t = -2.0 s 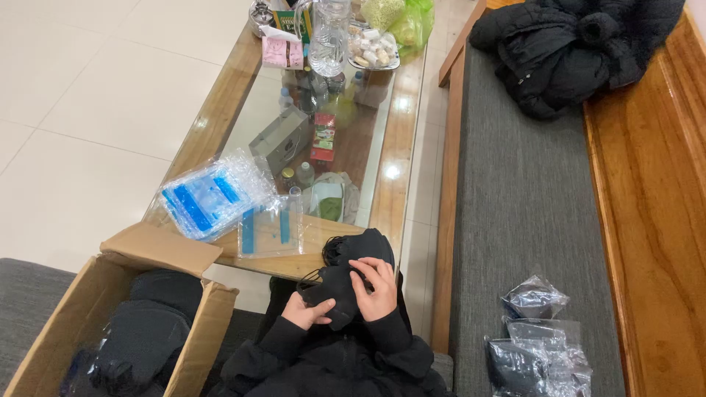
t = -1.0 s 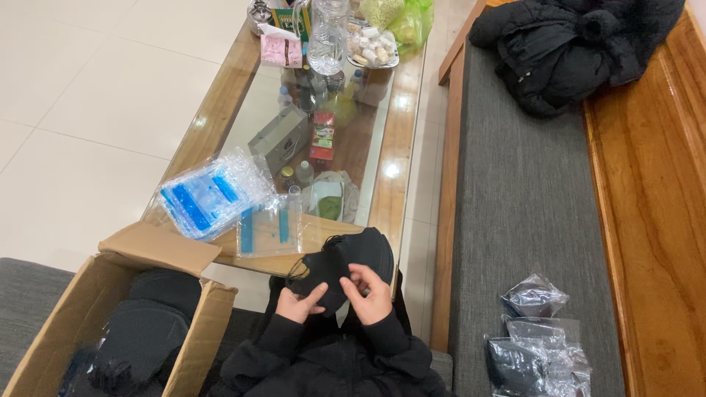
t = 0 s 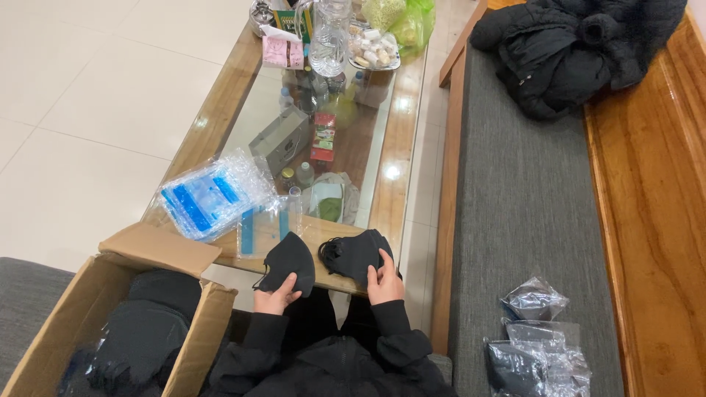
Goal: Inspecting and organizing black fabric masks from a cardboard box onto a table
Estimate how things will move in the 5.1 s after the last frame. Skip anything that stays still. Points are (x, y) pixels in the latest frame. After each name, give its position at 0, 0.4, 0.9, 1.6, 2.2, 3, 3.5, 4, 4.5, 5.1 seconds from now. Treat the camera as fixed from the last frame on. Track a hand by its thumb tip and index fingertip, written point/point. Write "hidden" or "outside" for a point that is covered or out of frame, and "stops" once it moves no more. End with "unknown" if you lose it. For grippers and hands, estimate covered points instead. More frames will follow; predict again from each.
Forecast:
stack of black fabric masks: (355, 255) (355, 255) (355, 255) (355, 255) (359, 260) (365, 266) (361, 274) stops
black fabric mask: (288, 264) (298, 266) (328, 272) (359, 255) hidden hidden hidden hidden hidden hidden
left hand: (297, 273)/(292, 279) (305, 276)/(299, 279) (328, 285)/(330, 288) (310, 280)/(307, 269) (319, 284)/(319, 274) (345, 267)/(348, 231) (352, 279)/(360, 250) (349, 275)/(360, 251) stops
right hand: (374, 268)/(382, 253) (371, 266)/(382, 249) (343, 279)/(343, 274) (373, 268)/(381, 251) (363, 271)/(397, 250) (354, 276)/(370, 257) (352, 281)/(365, 254) (361, 278)/(370, 253) stops

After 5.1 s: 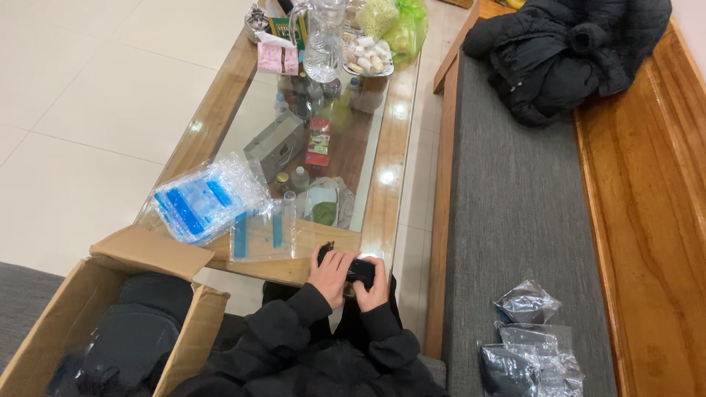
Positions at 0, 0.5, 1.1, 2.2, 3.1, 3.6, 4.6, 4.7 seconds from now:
stack of black fabric masks: (353, 270) (355, 272) (356, 273) (341, 279) (355, 270) (357, 269) (362, 264) (361, 263)
clear plastic bag with blue stripes: (263, 230) (263, 230) (263, 230) (263, 230) (263, 230) (297, 238) (290, 238) (290, 239)
left hand: (340, 277)/(359, 252) (336, 282)/(362, 255) (329, 287)/(364, 253) (343, 269)/(334, 249) (308, 247)/(297, 228) (323, 273)/(319, 263) (303, 250)/(312, 239) (306, 256)/(315, 251)
right hand: (358, 281)/(362, 260) (359, 283)/(360, 264) (361, 284)/(364, 265) (348, 284)/(363, 259) (351, 268)/(360, 262) (353, 274)/(364, 264) (356, 269)/(371, 259) (354, 268)/(369, 256)

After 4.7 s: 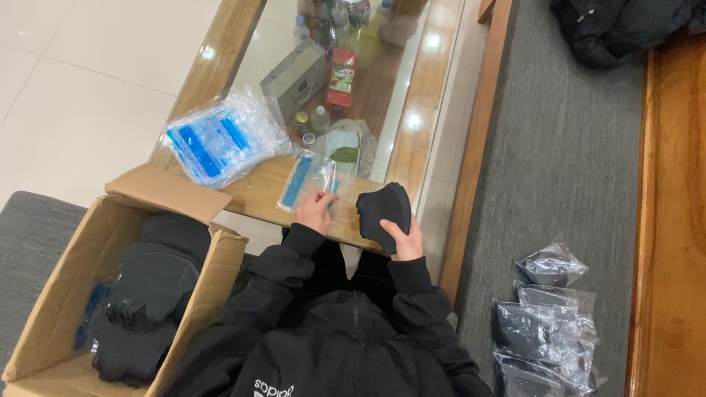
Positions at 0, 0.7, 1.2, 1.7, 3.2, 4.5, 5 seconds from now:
stack of black fabric masks: (384, 215) (361, 222) (365, 223) (369, 222) (370, 208) (375, 230) (376, 231)
clear plastic bag with blue stripes: (310, 184) (331, 179) (345, 175) (347, 176) (366, 204) (373, 225) (377, 228)
left hand: (326, 203)/(336, 198) (335, 202)/(333, 200) (352, 212)/(351, 213) (356, 217)/(358, 216) (367, 227)/(362, 210) (366, 232)/(367, 199) (369, 229)/(374, 201)
right hand: (376, 220)/(393, 209) (354, 226)/(368, 208) (356, 226)/(365, 209) (362, 218)/(374, 200) (386, 218)/(394, 200) (374, 238)/(391, 201) (379, 232)/(395, 208)

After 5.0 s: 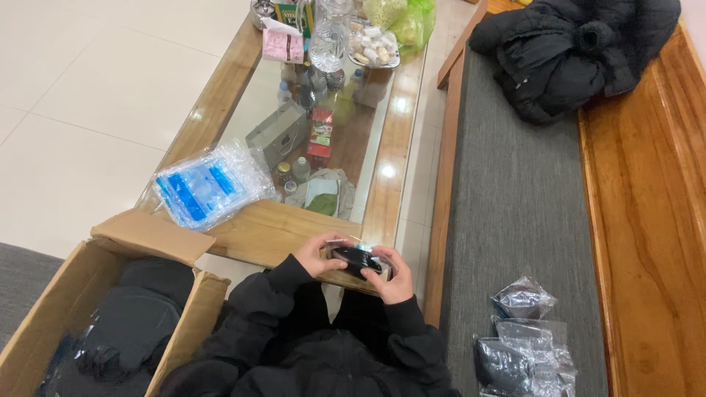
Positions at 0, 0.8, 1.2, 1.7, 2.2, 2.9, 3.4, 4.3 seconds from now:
stack of black fabric masks: (355, 260) (356, 259) (362, 266) (366, 269) (456, 298) outside outside hidden
clear plastic bag with blue stripes: (356, 259) (357, 258) (360, 264) (363, 267) (467, 302) outside outside outside
left hand: (349, 267)/(353, 241) (351, 263)/(354, 242) (350, 261)/(353, 251) (351, 262)/(352, 250) (328, 298)/(329, 295) (322, 309)/(328, 307) (297, 312)/(302, 300) (71, 329)/(53, 314)
right hand: (359, 270)/(372, 246) (359, 275)/(373, 250) (358, 276)/(370, 256) (356, 277)/(370, 256) (442, 296)/(462, 296) outside unknown

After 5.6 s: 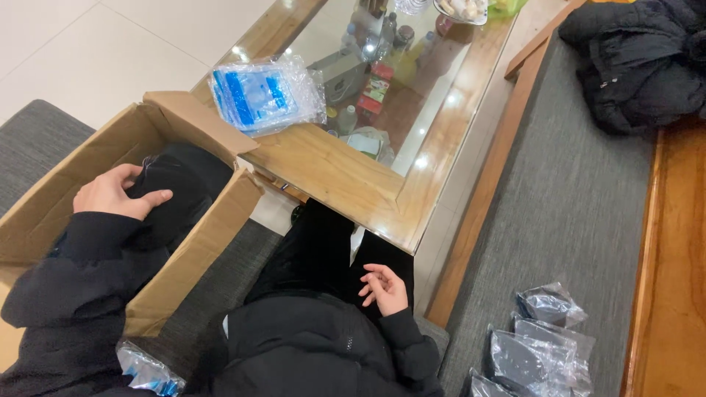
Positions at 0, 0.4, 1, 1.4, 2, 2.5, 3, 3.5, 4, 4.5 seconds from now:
stack of black fabric masks: (165, 193) (88, 169) (396, 207) (395, 202) (383, 201) (360, 213) (353, 199) (351, 205) (342, 207) (334, 210)
black fabric mask: hidden hidden hidden hidden hidden hidden hidden hidden (362, 204) (387, 200)
left hand: (169, 192)/(142, 173) (92, 184)/(63, 158) (390, 209)/(398, 185) (390, 209)/(399, 183) (379, 215)/(373, 184) (368, 221)/(356, 206) (365, 213)/(352, 197) (363, 216)/(346, 206) (354, 216)/(337, 205) (348, 225)/(337, 208)
right hand: (369, 275)/(363, 269) (366, 276)/(359, 271) (385, 214)/(404, 195) (391, 214)/(403, 199) (384, 212)/(395, 202) (369, 224)/(383, 208) (377, 226)/(396, 207) (371, 227)/(386, 206) (358, 229)/(362, 225) (395, 217)/(398, 216)

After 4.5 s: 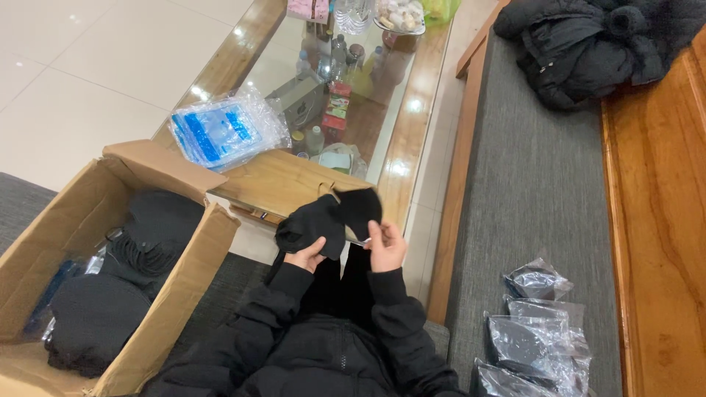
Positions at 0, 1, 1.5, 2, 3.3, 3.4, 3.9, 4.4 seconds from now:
stack of black fabric masks: (311, 228) (320, 225) (326, 229) (322, 228) (314, 225) (309, 222) (316, 224) (328, 233)
black fabric mask: (360, 210) (372, 214) (373, 213) (373, 213) hidden hidden hidden hidden
left hand: (328, 240)/(315, 227) (332, 238)/(319, 219) (337, 242)/(329, 226) (340, 241)/(328, 226) (329, 238)/(322, 230) (325, 235)/(320, 229) (331, 237)/(326, 227) (344, 247)/(330, 229)
right hand: (371, 224)/(374, 223) (375, 229)/(381, 218) (345, 238)/(361, 208) (344, 239)/(354, 213) (376, 221)/(375, 221) (377, 222)/(379, 221) (367, 221)/(370, 215) (348, 228)/(358, 208)

